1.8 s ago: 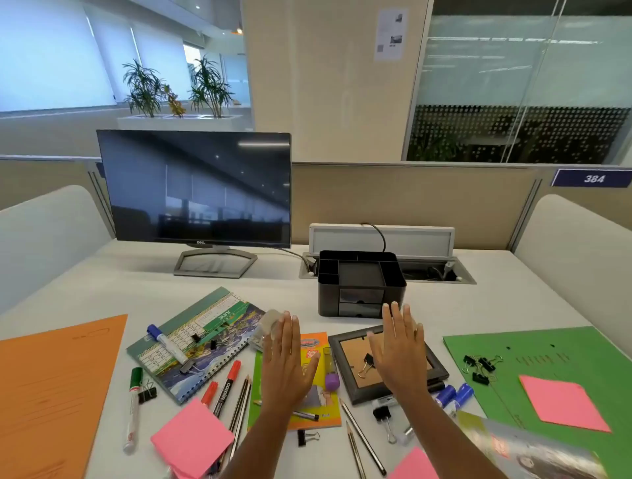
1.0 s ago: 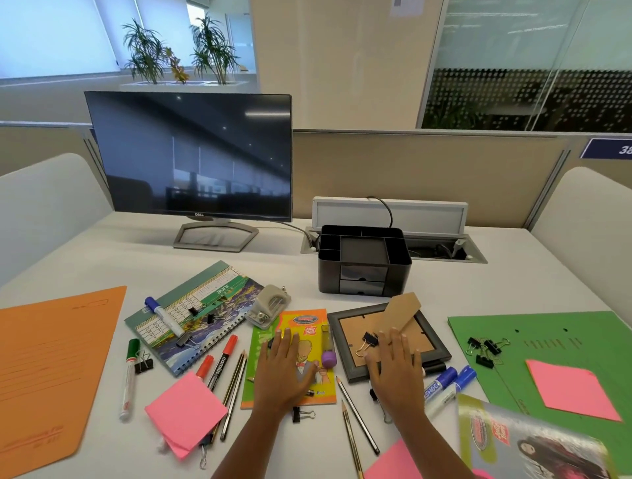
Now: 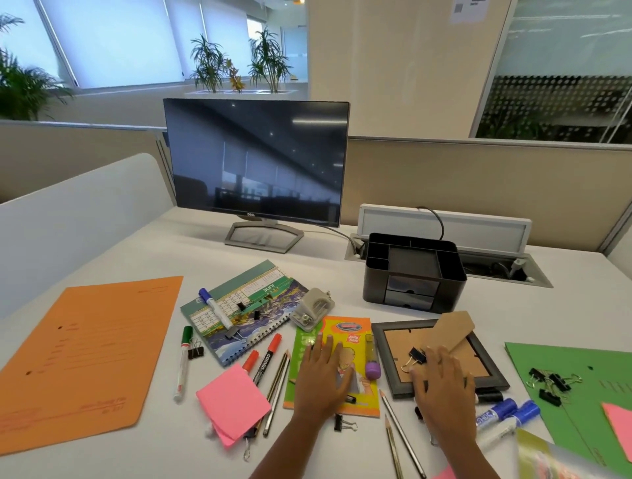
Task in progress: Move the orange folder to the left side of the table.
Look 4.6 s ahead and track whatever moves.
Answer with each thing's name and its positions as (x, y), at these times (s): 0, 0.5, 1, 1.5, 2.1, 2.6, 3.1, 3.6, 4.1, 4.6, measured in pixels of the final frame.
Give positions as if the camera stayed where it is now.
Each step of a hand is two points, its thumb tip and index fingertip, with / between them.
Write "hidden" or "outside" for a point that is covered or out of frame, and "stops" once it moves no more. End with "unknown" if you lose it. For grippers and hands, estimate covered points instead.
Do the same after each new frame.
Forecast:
orange folder: (91, 356) (91, 356) (91, 356) (91, 356) (100, 355) (99, 300) (131, 276) (133, 264) (124, 264) (123, 260)
left hand: (351, 361)/(340, 332) (320, 355)/(326, 348) (204, 323)/(205, 300) (93, 341)/(75, 328) (48, 335)/(26, 336) (18, 268)/(20, 271) (52, 285)/(61, 277) (41, 295)/(50, 284) (41, 293)/(50, 285) (83, 295)/(70, 286)
right hand: (418, 365)/(428, 350) (383, 357)/(386, 368) (219, 338)/(219, 315) (124, 367)/(138, 334) (114, 364)/(139, 335) (137, 305)/(170, 276) (170, 290)/(173, 287) (156, 277)/(166, 276) (126, 290)/(162, 268) (128, 290)/(158, 272)

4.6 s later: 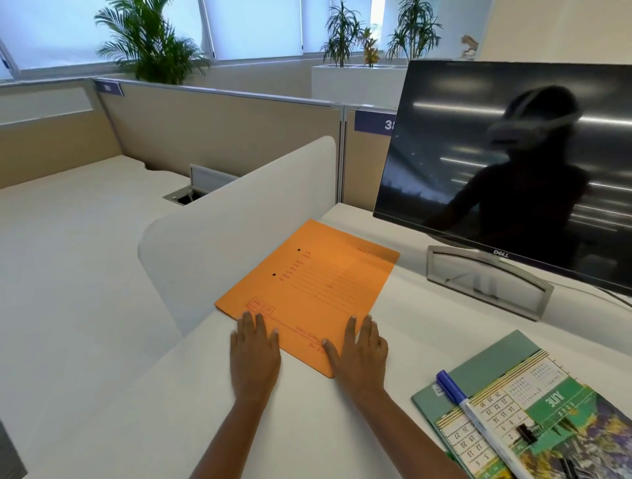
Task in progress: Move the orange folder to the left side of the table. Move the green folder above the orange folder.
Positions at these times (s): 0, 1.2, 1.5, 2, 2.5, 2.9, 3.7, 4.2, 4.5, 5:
orange folder: (316, 286) (348, 298) stops
left hand: (270, 327)/(253, 308) outside outside outside outside outside outside unknown
right hand: (326, 336)/(357, 312) outside outside unknown

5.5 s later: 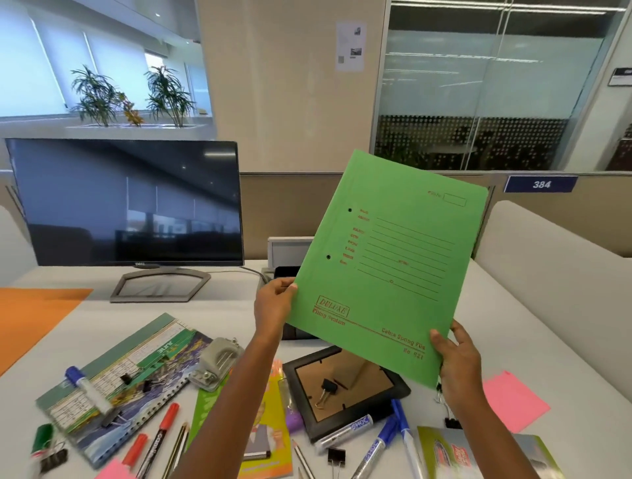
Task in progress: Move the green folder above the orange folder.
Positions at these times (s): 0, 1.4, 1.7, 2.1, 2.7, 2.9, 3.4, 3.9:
green folder: (390, 265) (3, 364) outside outside outside outside outside outside
left hand: (291, 282)/(297, 278) outside outside outside outside outside outside outside
right hand: (429, 333)/(436, 314) (74, 393)/(87, 372) (23, 388)/(22, 375) (4, 365)/(14, 353) outside outside outside outside

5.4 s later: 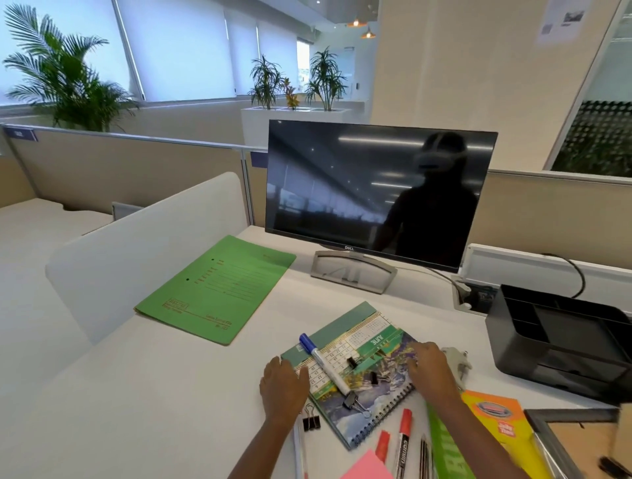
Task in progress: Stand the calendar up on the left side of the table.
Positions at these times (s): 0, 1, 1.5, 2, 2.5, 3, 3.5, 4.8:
spiral desk calendar: (357, 370) (365, 373) (371, 366) (395, 333) (385, 319) (359, 300) (338, 297) (340, 307)
white marker with blue cap: (324, 364) (312, 369) (300, 360) (300, 355) (305, 382) stops
black binder clip: (351, 399) (342, 403) (336, 403) (316, 418) stops
black binder clip: (353, 362) (342, 383) (337, 385) (319, 396) stops
black binder clip: (374, 378) (369, 390) (363, 390) (333, 418) stops
left hand: (302, 363)/(293, 366) (302, 369)/(294, 363) (309, 363)/(295, 358) (310, 366)/(292, 345) (322, 331)/(315, 316) (297, 283)/(295, 285) (283, 289)/(281, 290) (276, 292)/(276, 299)
right hand: (413, 358)/(412, 344) (401, 346)/(414, 353) (405, 335)/(424, 344) (429, 287)/(448, 302) (450, 319)/(451, 329) (436, 289)/(431, 279) (398, 316)/(413, 294) (402, 318)/(418, 308)

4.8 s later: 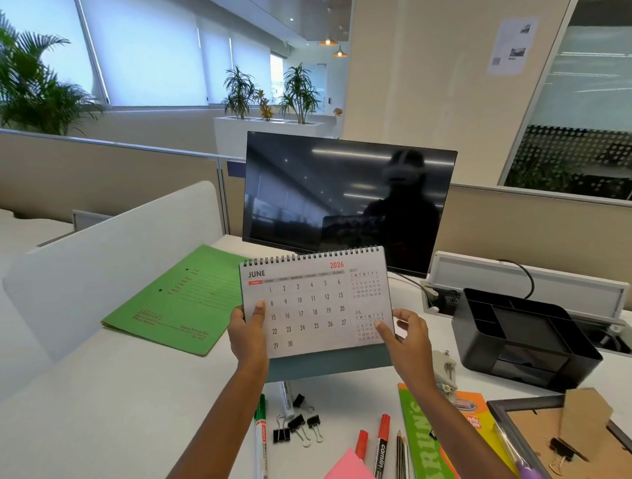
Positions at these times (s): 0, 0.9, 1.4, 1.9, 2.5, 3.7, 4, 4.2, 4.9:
spiral desk calendar: (318, 313) (320, 313) (318, 302) (291, 300) (195, 312) (88, 336) (89, 337) stops
left hand: (256, 299)/(257, 306) (257, 289)/(257, 285) (263, 298)/(260, 302) (237, 318)/(234, 305) (129, 334)/(128, 326) (17, 379)/(12, 376) (18, 381)/(14, 381) (21, 381)/(19, 385) (15, 384)/(10, 388)
right hand: (377, 321)/(391, 310) (372, 305)/(376, 301) (378, 293)/(376, 294) (338, 296)/(344, 289) (241, 336)/(249, 318) (155, 359)/(164, 333) (162, 353)/(168, 335) (166, 357)/(170, 342) (160, 366)/(172, 352)

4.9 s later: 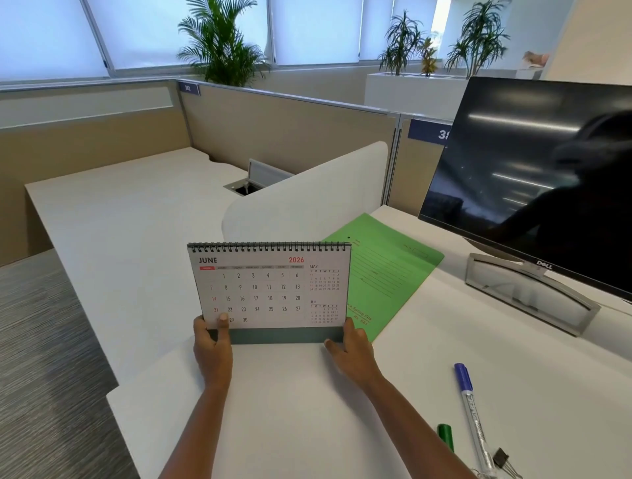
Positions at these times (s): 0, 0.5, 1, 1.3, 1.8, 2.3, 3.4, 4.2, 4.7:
left hand: (221, 315)/(216, 315) (220, 315)/(207, 310) (211, 317)/(218, 319) (212, 317)/(219, 323) (210, 323)/(212, 325) (206, 323)/(206, 324) (207, 327)/(198, 320) (223, 362)/(205, 358) (339, 429)/(327, 401)
right hand: (328, 337)/(338, 326) (331, 331)/(337, 320) (339, 323)/(335, 325) (338, 319)/(337, 324) (338, 322)/(337, 325) (334, 318)/(334, 323) (336, 327)/(338, 308) (336, 361)/(350, 334) (357, 444)/(353, 405)

